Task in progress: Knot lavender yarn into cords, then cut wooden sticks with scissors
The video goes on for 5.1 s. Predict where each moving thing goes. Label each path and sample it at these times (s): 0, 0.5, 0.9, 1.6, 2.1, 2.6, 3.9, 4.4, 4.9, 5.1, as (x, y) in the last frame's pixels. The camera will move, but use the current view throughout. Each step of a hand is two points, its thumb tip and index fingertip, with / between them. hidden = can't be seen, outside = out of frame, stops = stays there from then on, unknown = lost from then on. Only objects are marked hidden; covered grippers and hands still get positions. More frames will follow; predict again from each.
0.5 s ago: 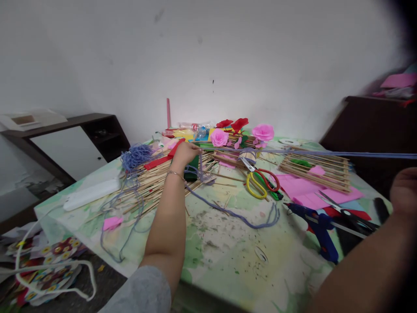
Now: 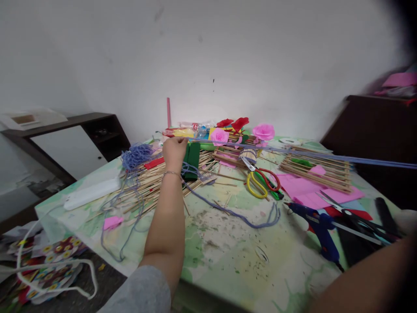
lavender yarn bundle: (293, 153) (295, 212) (264, 193) (253, 182) (237, 185) (239, 193) (237, 191) (235, 192) (238, 193) (239, 192)
left hand: (189, 139)/(187, 140) (265, 145)/(269, 157) (260, 140)/(261, 150) (250, 140)/(251, 146) (235, 132)/(236, 138) (245, 129)/(250, 145) (252, 151)/(246, 164) (247, 153)/(245, 162) (251, 153)/(247, 165) (246, 153)/(246, 164)

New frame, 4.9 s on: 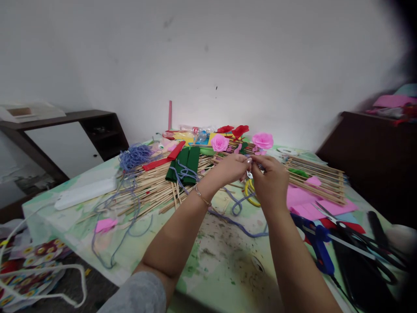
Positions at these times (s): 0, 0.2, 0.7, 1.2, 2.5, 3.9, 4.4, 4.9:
lavender yarn bundle: (237, 201) (238, 200) (239, 200) (247, 199) (254, 195) (280, 208) (278, 210) (276, 201)
left hand: (252, 162)/(247, 173) (247, 162)/(246, 172) (247, 159)/(243, 169) (264, 154)/(259, 156) (252, 145)/(251, 151) unknown
right hand: (254, 163)/(246, 157) (250, 164)/(246, 161) (250, 173)/(250, 169) (265, 169)/(260, 164) (259, 163)/(256, 161) (275, 166)/(276, 174) (270, 164)/(274, 172) (290, 153)/(287, 161)

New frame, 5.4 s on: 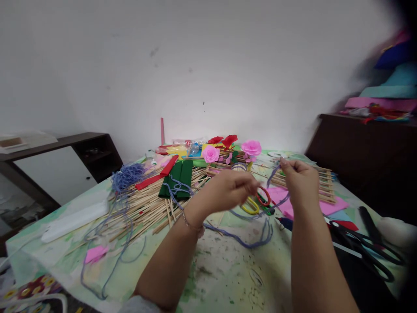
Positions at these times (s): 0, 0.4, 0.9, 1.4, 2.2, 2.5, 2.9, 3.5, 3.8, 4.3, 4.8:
lavender yarn bundle: (268, 184) (264, 207) (255, 214) (239, 200) (164, 175) (167, 176) (116, 188) (134, 208) (86, 219) (94, 210) (90, 216)
left hand: (261, 183)/(250, 198) (262, 172)/(262, 178) (259, 182)/(253, 193) (211, 140)/(224, 158) outside/(36, 188) outside/(35, 191) (17, 171)/(52, 185) (55, 132)/(88, 160) (64, 142)/(86, 145) (87, 140)/(96, 144) (74, 140)/(74, 132)
right hand: (277, 159)/(277, 168) (261, 160)/(262, 168) (263, 159)/(264, 168) (237, 166)/(239, 176) (243, 179)/(246, 184) (253, 176)/(257, 180) (278, 175)/(285, 181) (226, 184)/(230, 190) (202, 192)/(203, 183) (202, 192)/(203, 188) (208, 176)/(209, 172)

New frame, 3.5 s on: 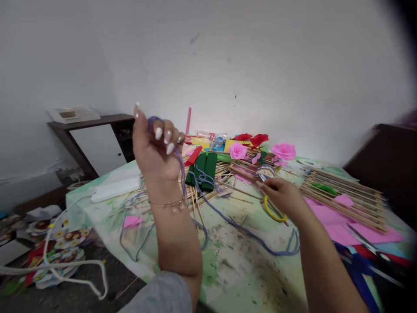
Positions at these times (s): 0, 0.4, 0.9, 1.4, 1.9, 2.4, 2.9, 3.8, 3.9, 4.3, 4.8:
lavender yarn bundle: (185, 191) (160, 194) (153, 186) (150, 191) (159, 181) (168, 181) (168, 179) (205, 178) (212, 177) (230, 183) (236, 184)
lavender yarn strand: (207, 179) (207, 179) (207, 179) (207, 179) (199, 176) (212, 184) (241, 210) (235, 180) (234, 180) (239, 185) (244, 191)
left hand: (132, 109)/(157, 139) (150, 118)/(165, 124) (154, 120)/(160, 124) (146, 118)/(143, 111) (169, 122)/(173, 120) (180, 123)/(183, 124) (178, 121)/(183, 123) (222, 147)/(222, 149) (230, 149)/(229, 150) (251, 149)/(251, 148) (263, 154)/(260, 154)
right hand: (260, 185)/(262, 192) (227, 187)/(228, 179) (226, 188)/(227, 184) (234, 173)/(235, 169) (205, 181)/(201, 182) (225, 186)/(225, 189) (267, 203)/(261, 201) (232, 153)/(231, 154) (236, 152)/(236, 152) (247, 151)/(249, 151) (258, 150)/(251, 145)

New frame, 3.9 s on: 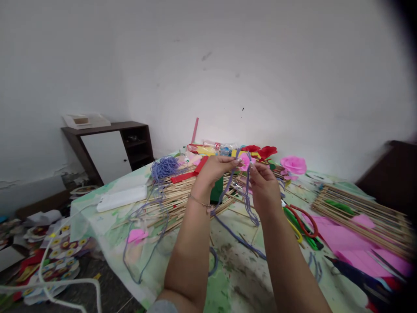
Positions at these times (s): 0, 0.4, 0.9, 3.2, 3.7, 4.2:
lavender yarn bundle: (225, 191) (245, 199) (252, 201) hidden (272, 243) (130, 215)
lavender yarn strand: (248, 196) (255, 202) (260, 209) hidden hidden hidden
lavender yarn strand: (249, 247) (249, 247) (249, 247) hidden hidden (225, 225)
left hand: (245, 163)/(243, 164) (268, 165)/(266, 163) (281, 170)/(276, 169) (211, 156)/(212, 144) (314, 181)/(313, 198) (69, 136)/(99, 151)
right hand: (250, 166)/(249, 165) (263, 166)/(265, 166) (276, 166)/(267, 160) unknown

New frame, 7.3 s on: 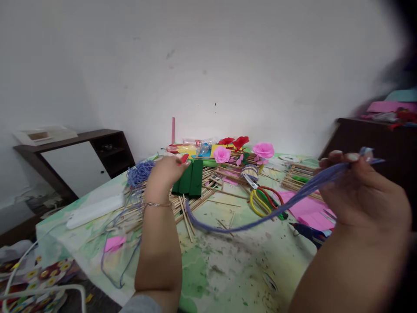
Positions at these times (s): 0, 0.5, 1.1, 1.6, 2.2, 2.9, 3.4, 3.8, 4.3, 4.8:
lavender yarn bundle: (277, 211) (254, 216) (249, 217) (254, 215) (239, 221) (233, 218) (232, 216) (235, 217) (234, 214) (231, 214)
left hand: (189, 164)/(185, 169) (276, 174)/(275, 168) (271, 174)/(268, 182) (260, 163)/(259, 172) (244, 157)/(247, 165) (237, 157)/(235, 160) (235, 152)/(231, 167) (240, 155)/(240, 160) (227, 153)/(227, 159) (239, 162)/(231, 173)
right hand: (350, 156)/(364, 158) (266, 155)/(258, 158) (268, 160)/(258, 165) (268, 152)/(262, 156) (250, 161)/(244, 159) (251, 151)/(245, 156) (253, 149)/(246, 152) (252, 155)/(246, 158) (242, 153)/(239, 159) (241, 152)/(239, 157)

